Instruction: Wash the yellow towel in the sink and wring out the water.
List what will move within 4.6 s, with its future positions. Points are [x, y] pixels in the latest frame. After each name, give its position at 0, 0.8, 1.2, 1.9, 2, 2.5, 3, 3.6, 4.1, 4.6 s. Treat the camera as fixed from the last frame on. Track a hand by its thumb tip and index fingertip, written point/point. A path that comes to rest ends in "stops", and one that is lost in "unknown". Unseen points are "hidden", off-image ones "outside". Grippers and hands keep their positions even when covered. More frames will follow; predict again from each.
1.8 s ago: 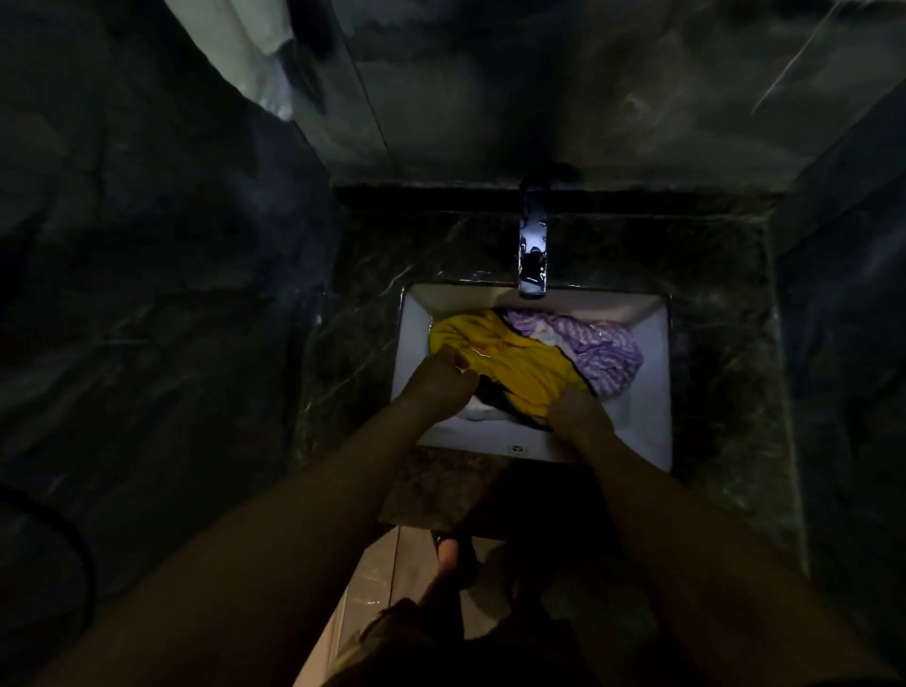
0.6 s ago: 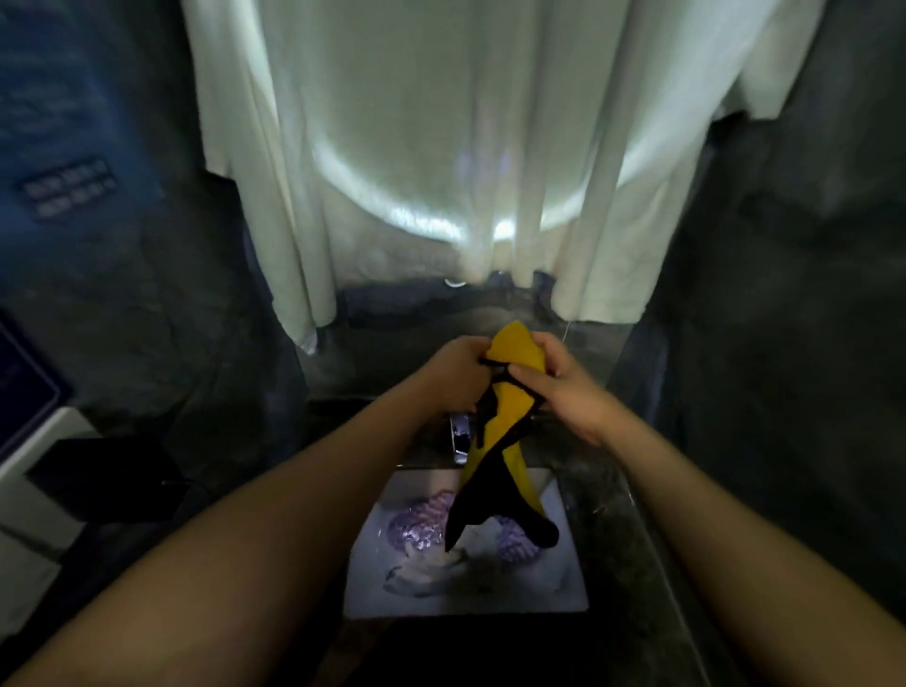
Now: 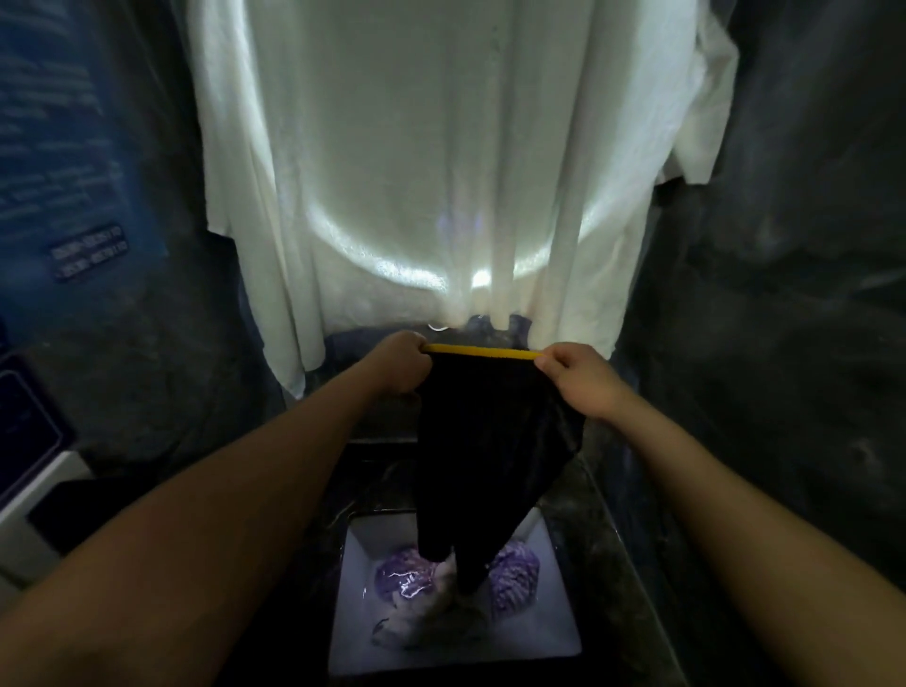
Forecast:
yellow towel with black trim: [488, 446] [496, 442] [479, 434] [486, 374] [484, 374] [493, 396] [510, 355] [501, 351] [500, 362] [501, 379]
left hand: [417, 361]/[423, 370] [495, 353]/[507, 329] [495, 320]/[490, 310] [347, 306]/[354, 307] [357, 340]/[370, 351] [428, 406]/[433, 389] [494, 407]/[472, 345] [465, 344]/[470, 333] [475, 343]/[490, 339] [478, 387]/[481, 331]
right hand: [538, 358]/[539, 375] [523, 334]/[522, 342] [503, 355]/[505, 340] [486, 395]/[485, 371] [491, 388]/[484, 366] [488, 338]/[475, 298] [495, 301]/[493, 268] [539, 295]/[524, 324] [525, 342]/[482, 360] [514, 370]/[493, 374]

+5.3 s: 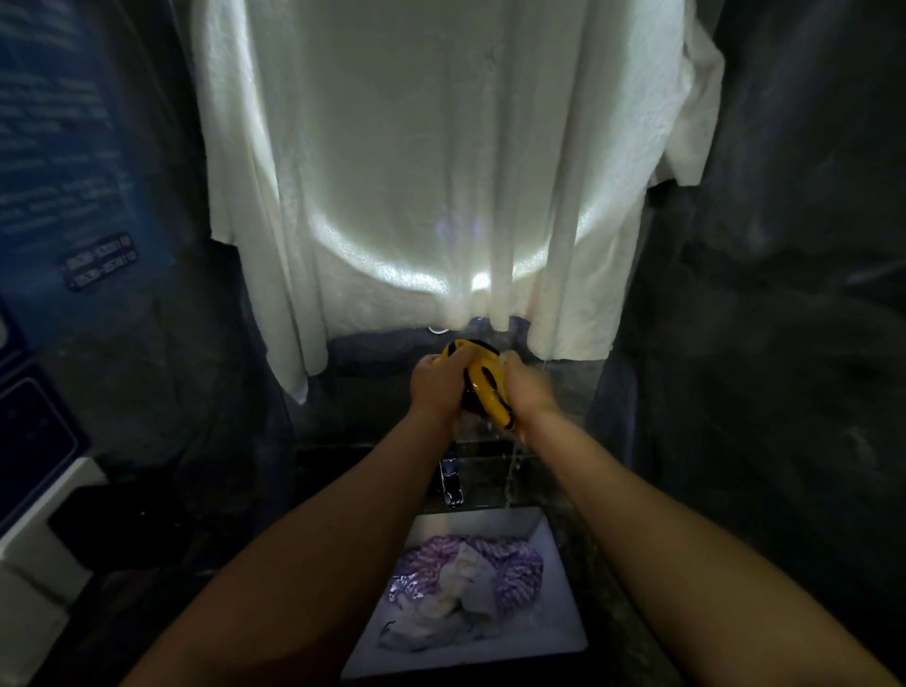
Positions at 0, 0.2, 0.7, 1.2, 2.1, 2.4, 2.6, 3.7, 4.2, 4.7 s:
yellow towel with black trim: [486, 382] [478, 389] [475, 402] [491, 395] [471, 401] [467, 413] [465, 415] [481, 393] [474, 386] [468, 397]
left hand: [478, 350]/[470, 364] [471, 356]/[470, 368] [463, 375]/[470, 382] [481, 368]/[476, 360] [462, 373]/[459, 378] [452, 378]/[447, 393] [458, 389]/[461, 396] [477, 360]/[473, 352] [436, 360]/[439, 354] [440, 380]/[441, 379]
right hand: [501, 359]/[487, 375] [494, 358]/[493, 381] [490, 375]/[493, 408] [503, 364]/[467, 406] [485, 386]/[486, 403] [482, 386]/[486, 413] [482, 388]/[491, 418] [475, 372]/[458, 391] [485, 388]/[487, 387] [485, 371]/[485, 395]

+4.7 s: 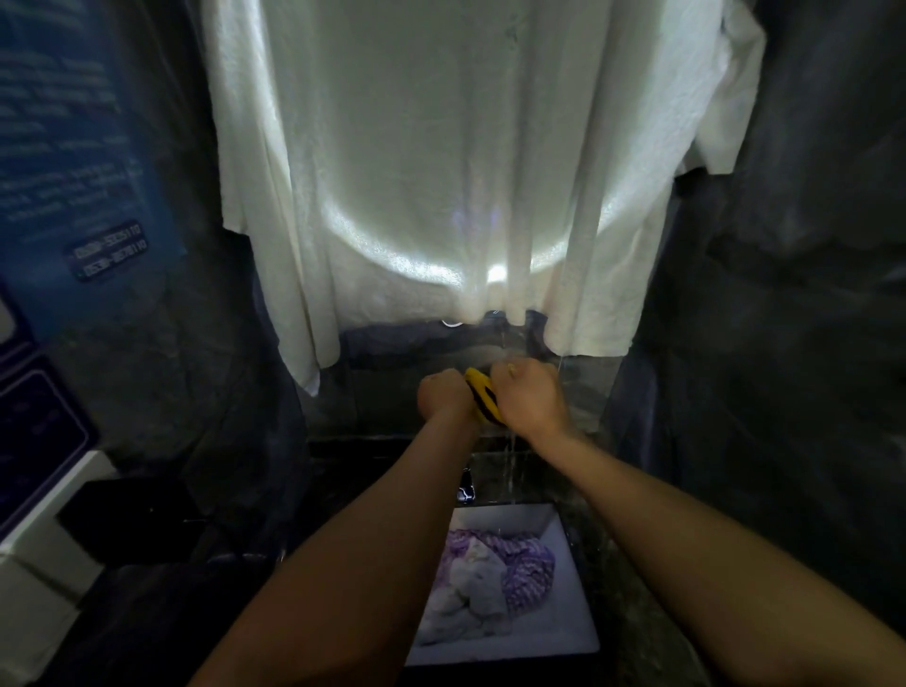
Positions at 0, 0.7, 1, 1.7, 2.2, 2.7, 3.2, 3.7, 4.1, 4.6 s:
yellow towel with black trim: [483, 394] [501, 352] [505, 329] [530, 300] [498, 336] [486, 361] [484, 347] [502, 331] [505, 338] [483, 344]
left hand: [454, 375]/[454, 374] [462, 320]/[470, 308] [480, 285]/[487, 291] [544, 255]/[543, 263] [468, 303]/[470, 309] [463, 317]/[461, 323] [462, 306]/[448, 309] [509, 292]/[503, 288] [512, 292]/[502, 301] [499, 296]/[502, 288]
right hand: [501, 367]/[500, 392] [510, 316]/[481, 342] [513, 309]/[496, 315] [520, 272]/[500, 284] [526, 282]/[522, 313] [488, 315]/[492, 342] [482, 385]/[486, 362] [510, 370]/[507, 364] [492, 377]/[497, 372] [464, 390]/[471, 386]

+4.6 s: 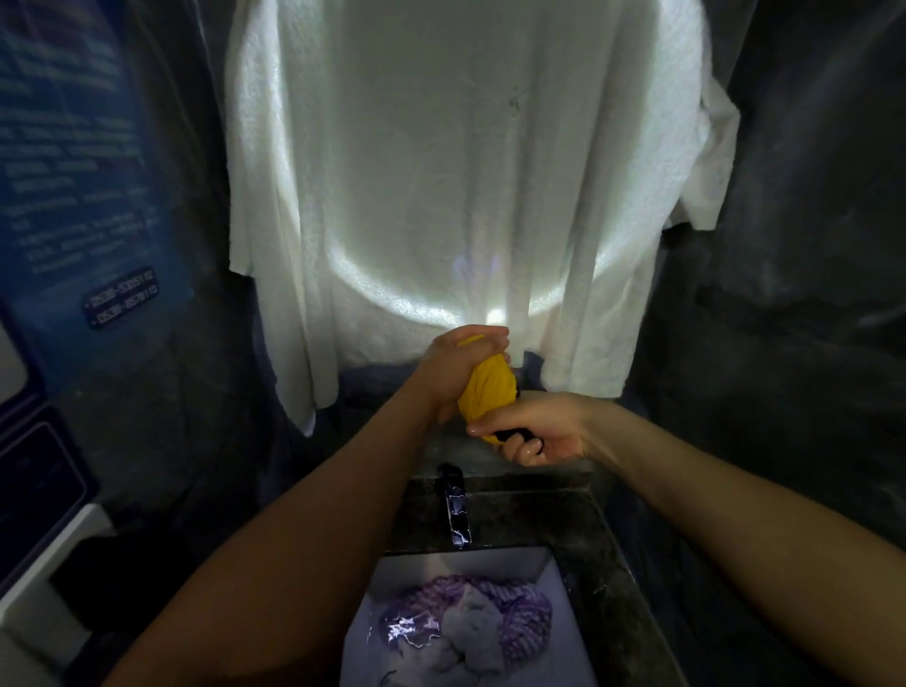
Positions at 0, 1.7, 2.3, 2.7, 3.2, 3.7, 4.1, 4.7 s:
yellow towel with black trim: [488, 390] [491, 406] [491, 396] [485, 412] [494, 391] [483, 394] [481, 410] [482, 408]
left hand: [504, 343]/[506, 335] [478, 366]/[476, 375] [480, 357]/[479, 364] [461, 363]/[467, 364] [478, 340]/[496, 337] [478, 336]/[490, 363] [465, 357]/[472, 374] [458, 360]/[469, 370]
right hand: [471, 436]/[477, 431] [488, 447]/[498, 446] [471, 450]/[476, 436] [482, 440]/[484, 455] [501, 436]/[480, 445] [470, 435]/[486, 433] [469, 454]/[479, 448] [469, 447]/[481, 446]

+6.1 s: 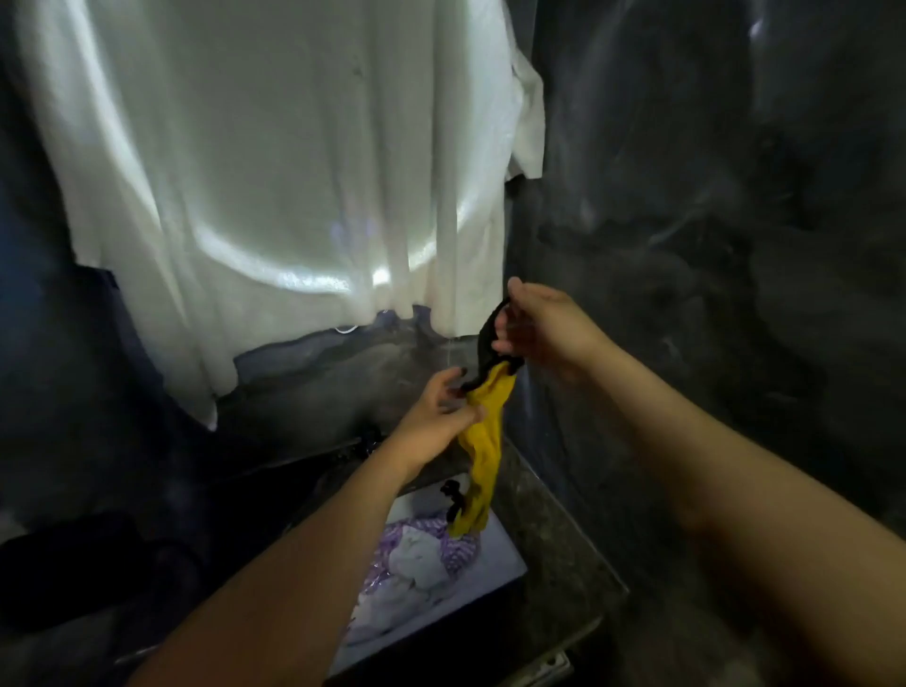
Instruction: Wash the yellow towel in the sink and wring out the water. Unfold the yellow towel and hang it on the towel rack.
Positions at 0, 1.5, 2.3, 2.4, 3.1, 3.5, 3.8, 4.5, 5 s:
yellow towel with black trim: [486, 421] outside outside outside outside outside outside outside outside
left hand: [487, 407]/[469, 376] outside outside outside outside outside outside outside unknown
right hand: [507, 283]/[506, 312] outside outside outside outside outside outside unknown

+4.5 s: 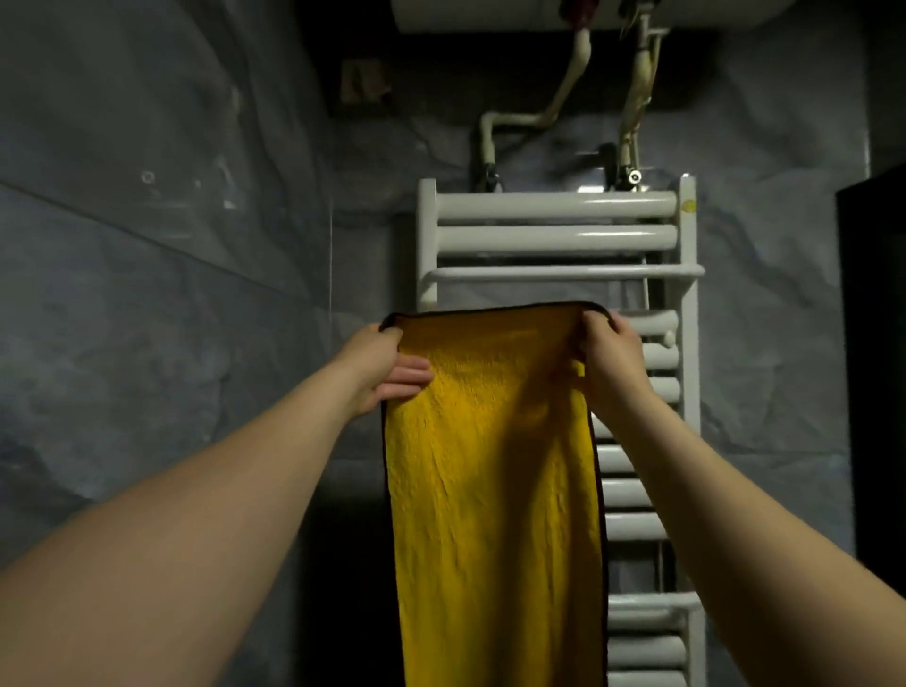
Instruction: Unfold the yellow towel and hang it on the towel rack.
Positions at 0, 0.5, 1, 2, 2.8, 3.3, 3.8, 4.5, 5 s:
yellow towel with black trim: [494, 503] [491, 388] [510, 391] [508, 390] [512, 368] [508, 361] [499, 371] [499, 362] [498, 361]
left hand: [399, 331]/[397, 330] [426, 231]/[436, 222] [476, 253]/[457, 236] [486, 237]/[464, 246] [426, 263]/[431, 270] [442, 261]/[446, 264] [436, 263]/[444, 270] [432, 279]/[420, 269] [303, 364]/[297, 375]
right hand: [584, 313]/[567, 315] [572, 225]/[567, 213] [538, 254]/[551, 247] [553, 239]/[561, 247] [601, 258]/[609, 247] [582, 260]/[585, 269] [552, 267]/[555, 277] [547, 275]/[557, 273] [411, 339]/[419, 349]

